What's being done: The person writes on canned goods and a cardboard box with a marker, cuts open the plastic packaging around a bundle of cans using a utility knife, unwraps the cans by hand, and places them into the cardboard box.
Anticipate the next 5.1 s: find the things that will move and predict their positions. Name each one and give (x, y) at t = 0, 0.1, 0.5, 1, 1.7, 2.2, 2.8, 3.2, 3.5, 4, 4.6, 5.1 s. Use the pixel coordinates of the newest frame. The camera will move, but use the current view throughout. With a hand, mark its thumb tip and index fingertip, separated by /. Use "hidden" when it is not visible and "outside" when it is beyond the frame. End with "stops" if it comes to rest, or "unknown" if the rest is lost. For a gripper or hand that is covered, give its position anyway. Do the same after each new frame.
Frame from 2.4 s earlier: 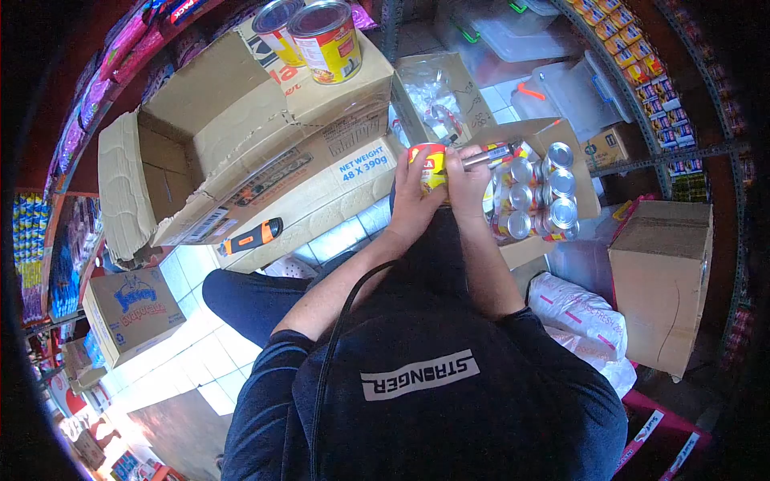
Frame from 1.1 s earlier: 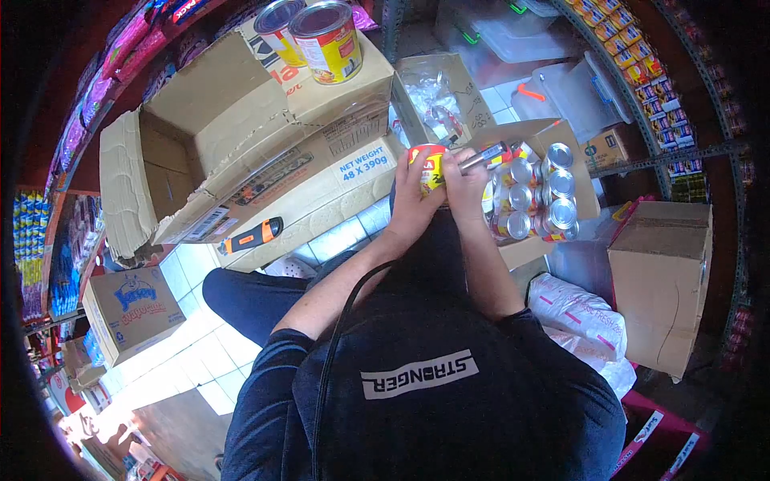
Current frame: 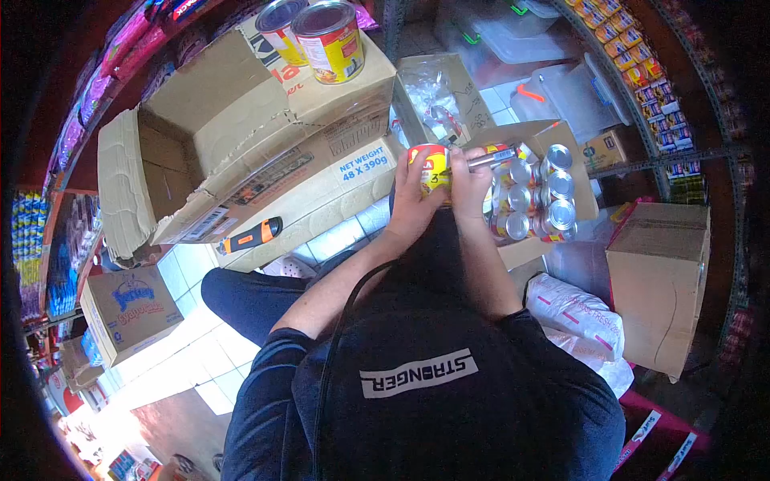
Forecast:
yellow and red milk can: (430, 170) (429, 170) (429, 171) (429, 170) (429, 170) (428, 173) (422, 177) (419, 173) (413, 176) (407, 187) (322, 182) (265, 179)
marker pen: (486, 159) (486, 159) (487, 159) (489, 161) (489, 161) (490, 160) (488, 161) (482, 162) (481, 164) (469, 171) (449, 171) (421, 180)
left hand: (442, 191)/(426, 152) (442, 191)/(426, 151) (442, 193)/(427, 151) (442, 192)/(426, 152) (441, 192)/(426, 151) (440, 191)/(420, 150) (425, 175)/(402, 151) (437, 179)/(393, 143) (395, 153)/(408, 151) (397, 158)/(398, 161) (300, 166)/(290, 152) (236, 171)/(223, 143)
right hand: (455, 150)/(460, 164) (455, 150)/(459, 166) (457, 153)/(461, 168) (458, 153)/(462, 168) (459, 153)/(463, 166) (469, 148)/(469, 161) (482, 142)/(471, 153) (471, 144)/(463, 148) (476, 146)/(465, 146) (457, 149)/(446, 141) (422, 152)/(419, 144) (395, 170)/(394, 159)

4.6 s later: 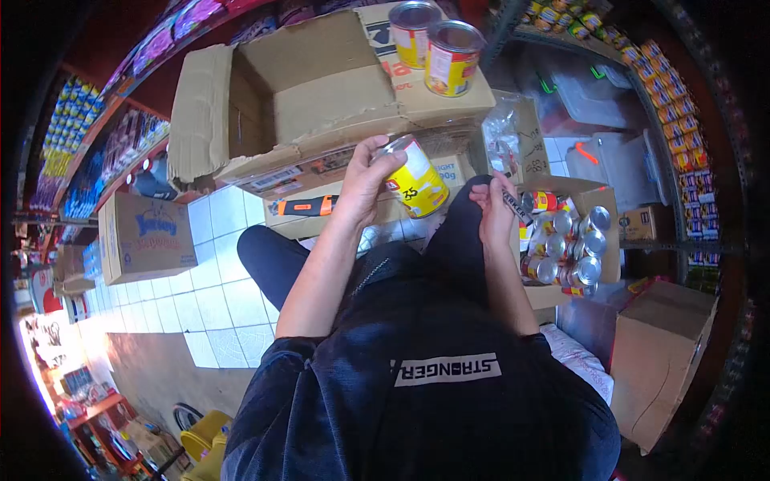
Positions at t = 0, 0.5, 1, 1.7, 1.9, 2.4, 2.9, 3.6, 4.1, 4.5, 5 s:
yellow and red milk can: (413, 177) (379, 155) (293, 77) (297, 89) (296, 91) (295, 90) (285, 90) (287, 95) (284, 94) (285, 96) (349, 84)
marker pen: (513, 203) (486, 203) (481, 202) (470, 199) (471, 198) (468, 199) stops
left hand: (402, 155)/(388, 141) (361, 138)/(343, 109) (289, 55)/(264, 51) (302, 91)/(281, 69) (301, 87)/(279, 68) (296, 88)/(273, 68) (290, 90)/(268, 75) (299, 88)/(267, 72) (294, 87)/(270, 76) (287, 88)/(269, 75) (353, 85)/(346, 62)
right hand: (496, 179)/(493, 172) (467, 188)/(468, 178) (463, 188)/(463, 177) (451, 186)/(454, 174) (451, 186)/(454, 175) (451, 188)/(453, 176) (448, 188)/(452, 174) stops

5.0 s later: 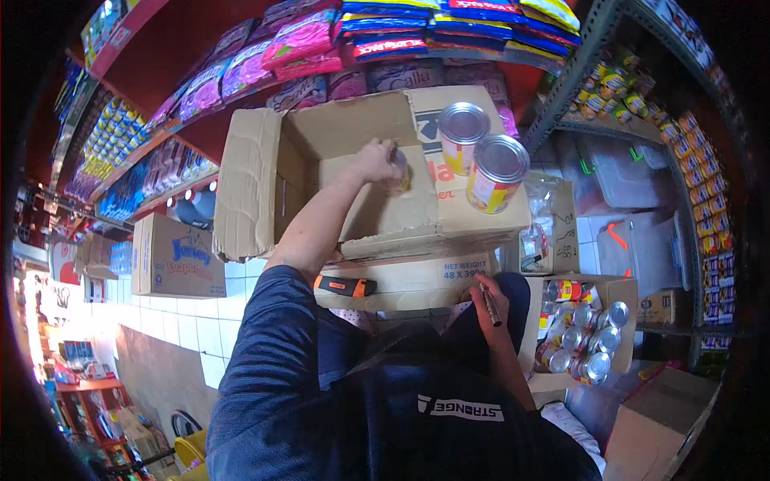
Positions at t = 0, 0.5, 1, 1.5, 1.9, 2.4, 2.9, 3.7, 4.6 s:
yellow and red milk can: (395, 171) (426, 187) hidden hidden hidden hidden hidden hidden hidden
yellow and red milk can: (497, 174) (497, 174) (497, 174) (497, 174) (497, 174) (501, 178) (555, 290) (515, 301) (494, 290)
marker pen: (488, 303) (488, 304) (486, 304) (486, 303) (488, 304) (488, 307) (520, 308) (565, 308) (551, 307)
left hand: (398, 174)/(393, 145) (426, 210)/(439, 185) (451, 236)/(463, 228) (476, 233)/(486, 222) (456, 221)/(464, 210) (497, 201)/(536, 137) (553, 318)/(598, 246) (522, 289)/(523, 280) (514, 271)/(512, 259)
right hand: (473, 290)/(478, 276) (472, 290)/(478, 276) (470, 291)/(477, 276) (469, 291)/(477, 278) (472, 291)/(479, 278) (476, 293)/(481, 280) (559, 296)/(554, 282) (569, 292)/(557, 282) (551, 289)/(542, 282)

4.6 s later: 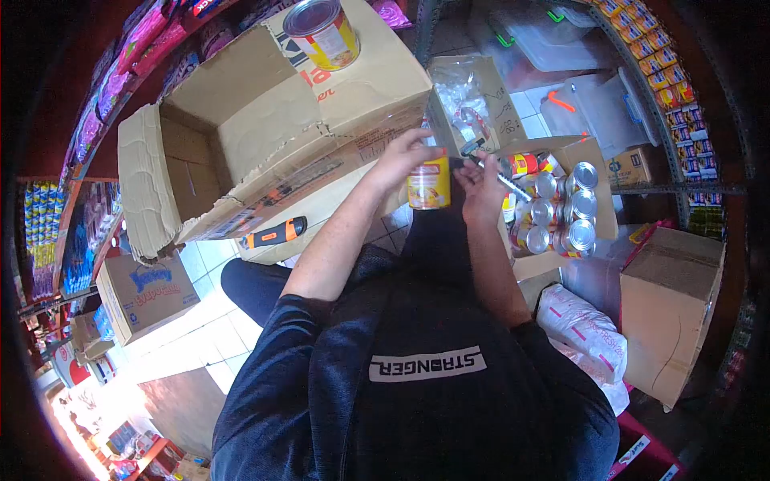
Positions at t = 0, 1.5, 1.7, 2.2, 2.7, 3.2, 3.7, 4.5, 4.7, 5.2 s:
marker pen: (499, 178) (466, 149) stops
left hand: (437, 149)/(434, 139) (413, 145)/(419, 148) stops
right hand: (491, 158)/(478, 154) (431, 147)/(440, 161) (430, 146)/(441, 161) (429, 148)/(439, 163) (434, 147)/(441, 162) (435, 145)/(442, 160) (434, 147)/(442, 162) (443, 142)/(450, 158) (441, 143)/(447, 159) (437, 145)/(443, 160)

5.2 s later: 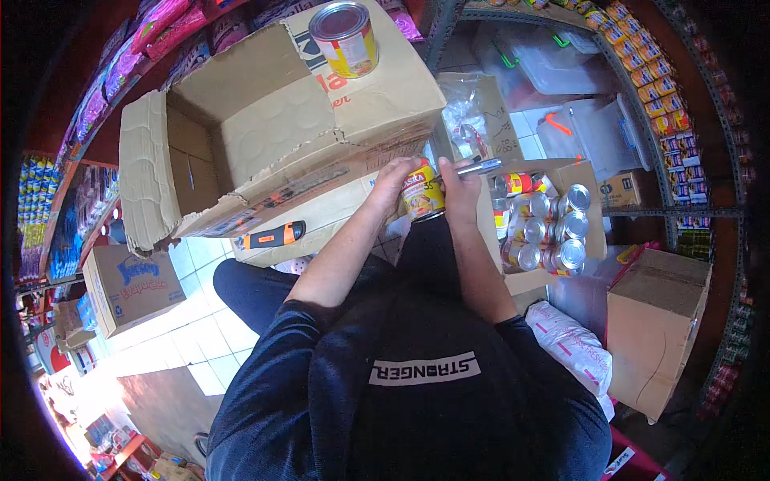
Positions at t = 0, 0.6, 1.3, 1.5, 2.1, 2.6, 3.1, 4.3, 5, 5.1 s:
yellow and red milk can: (422, 191) (423, 194) (252, 112) (280, 123) hidden hidden hidden hidden hidden hidden
marker pen: (473, 168) (484, 175) (478, 172) (478, 173) (466, 169) (461, 171) (453, 177) (442, 189) (415, 204) (418, 202)
left hand: (418, 161)/(420, 163) (419, 163)/(423, 162) (253, 106)/(242, 90) (288, 130)/(279, 94) (322, 72)/(328, 53) (346, 73)/(350, 55) (339, 74)/(344, 74) (319, 162)/(297, 149) stops
right hand: (443, 160)/(448, 176) (481, 157)/(469, 159) (467, 158)/(461, 162) (461, 161)/(456, 168) (441, 164)/(444, 168) (434, 164)/(438, 171) (426, 173)/(431, 179) (425, 171)/(430, 154) (402, 192)/(401, 176) (403, 189)/(405, 173)

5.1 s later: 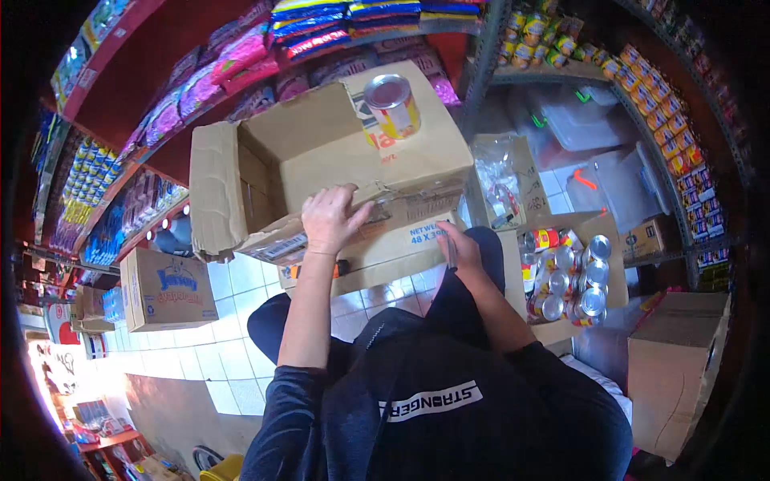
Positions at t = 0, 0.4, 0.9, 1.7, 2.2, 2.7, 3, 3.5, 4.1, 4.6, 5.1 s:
yellow and red milk can: (392, 107) (392, 107) (393, 121) (404, 121) (418, 109) (402, 128) stops
marker pen: (451, 250) (450, 251) (497, 248) (422, 181) (464, 132) (454, 135) (450, 113) (443, 89) (443, 93) (443, 94) (452, 89)
left hand: (370, 206)/(354, 192) (380, 145)/(349, 121) (378, 104)/(369, 85) (384, 117)/(386, 93) (392, 119)/(388, 93) (375, 101)/(380, 85) (379, 98)/(383, 91) stops
right hand: (439, 238)/(441, 224) (438, 241)/(441, 227) (481, 233)/(483, 219) (398, 162)/(393, 136) (436, 103)/(441, 92) (427, 109)/(430, 98) (415, 97)/(417, 92) (404, 89)/(417, 101) (407, 91)/(417, 102) (408, 93)/(419, 105) (415, 84)/(427, 99)

